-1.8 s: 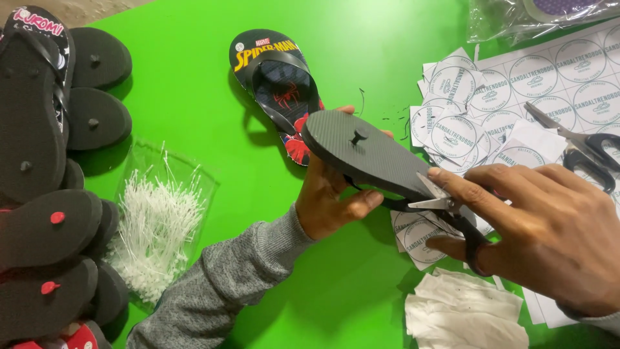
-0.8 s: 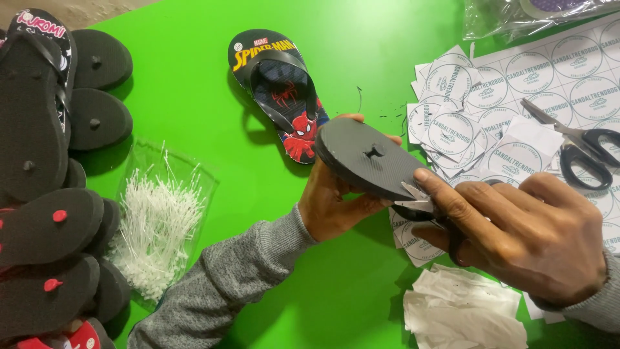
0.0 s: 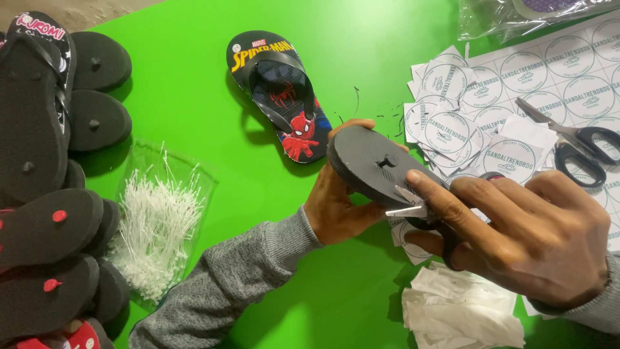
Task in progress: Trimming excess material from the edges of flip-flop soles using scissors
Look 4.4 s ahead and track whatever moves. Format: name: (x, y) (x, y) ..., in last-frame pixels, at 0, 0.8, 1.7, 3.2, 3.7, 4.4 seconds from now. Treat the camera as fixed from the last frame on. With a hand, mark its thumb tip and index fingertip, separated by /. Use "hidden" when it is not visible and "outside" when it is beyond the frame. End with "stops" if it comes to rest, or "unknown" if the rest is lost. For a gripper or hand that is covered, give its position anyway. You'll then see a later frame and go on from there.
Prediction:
black Spider-Man flip-flop: (389, 176) (391, 178) (393, 183) (396, 193) (401, 200) (396, 182)
black-handled scissors with pink trim: (428, 213) (429, 218) (433, 228) (444, 235) (454, 242) (466, 236)
left hand: (400, 201)/(398, 160) (402, 203)/(402, 163) (405, 207)/(384, 142) (413, 220)/(378, 130) (416, 230)/(387, 134) (406, 203)/(360, 98)
right hand: (408, 229)/(410, 171) (437, 221)/(417, 179) (433, 238)/(414, 184) (419, 272)/(421, 191) (422, 284)/(435, 206) (419, 277)/(440, 184)

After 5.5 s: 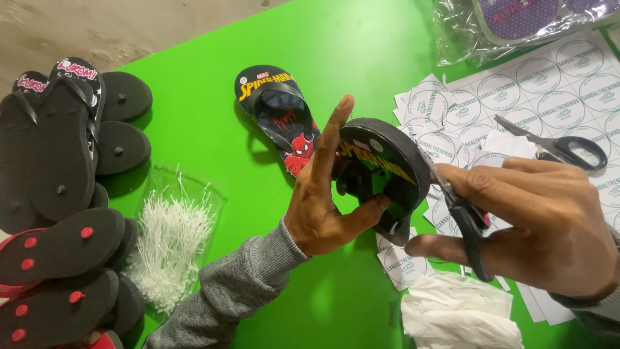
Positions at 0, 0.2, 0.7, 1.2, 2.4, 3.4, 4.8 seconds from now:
black Spider-Man flip-flop: (378, 174) (375, 174) (363, 167) (352, 165) (344, 166) (337, 167) (326, 158)
black-handled scissors with pink trim: (455, 204) (454, 204) (455, 203) (459, 204) (457, 220) (444, 220) (419, 219)
left hand: (384, 197)/(344, 108) (381, 196)/(343, 108) (368, 193)/(340, 110) (357, 190)/(335, 111) (353, 193)/(338, 124) (339, 174)/(341, 129) (315, 137)/(360, 156)
right hand: (413, 254)/(430, 173) (418, 275)/(432, 173) (419, 276)/(427, 175) (421, 257)/(428, 176) (434, 303)/(424, 189) (417, 272)/(419, 198) (403, 258)/(408, 204)

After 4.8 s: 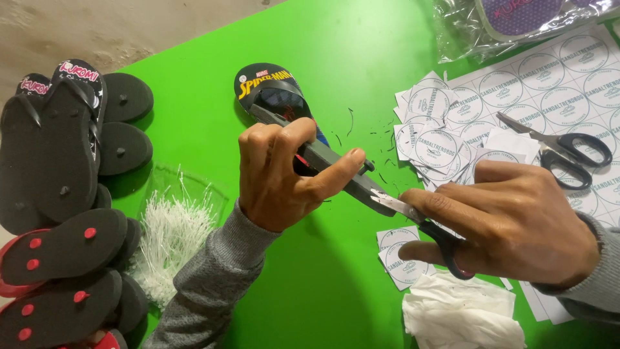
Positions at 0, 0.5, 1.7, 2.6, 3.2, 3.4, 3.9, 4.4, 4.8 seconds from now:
black Spider-Man flip-flop: (325, 157) (326, 158) (315, 152) stops
black-handled scissors with pink trim: (418, 217) (415, 218) (407, 222) (404, 219) (408, 217) (403, 212) (414, 200) (404, 220) (399, 220)
left hand: (313, 136)/(358, 155) (324, 141)/(366, 160) (315, 157)/(330, 162) (332, 164)/(345, 166) (335, 169)/(354, 173) (335, 165)/(353, 168) (311, 141)/(325, 157) (293, 150)/(314, 161) (308, 143)/(325, 155)
right hand: (403, 257)/(407, 203) (400, 253)/(407, 203) (392, 244)/(383, 191) (390, 245)/(385, 192) (392, 243)/(387, 191) (389, 256)/(384, 187) (387, 244)/(393, 179) (390, 253)/(382, 189) (388, 240)/(380, 191)

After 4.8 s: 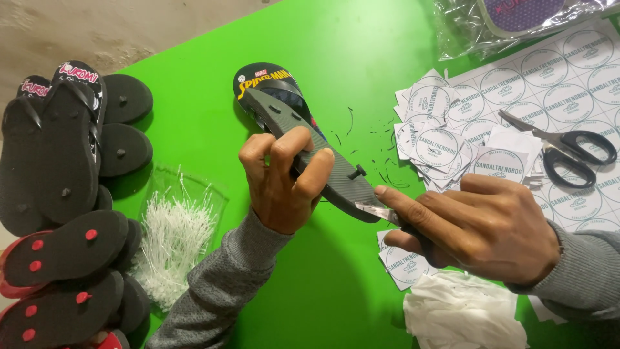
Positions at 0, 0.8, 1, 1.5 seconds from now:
left hand: (307, 144)/(323, 156) (299, 154)/(296, 140) (311, 151)/(304, 143) (307, 149)/(302, 143)

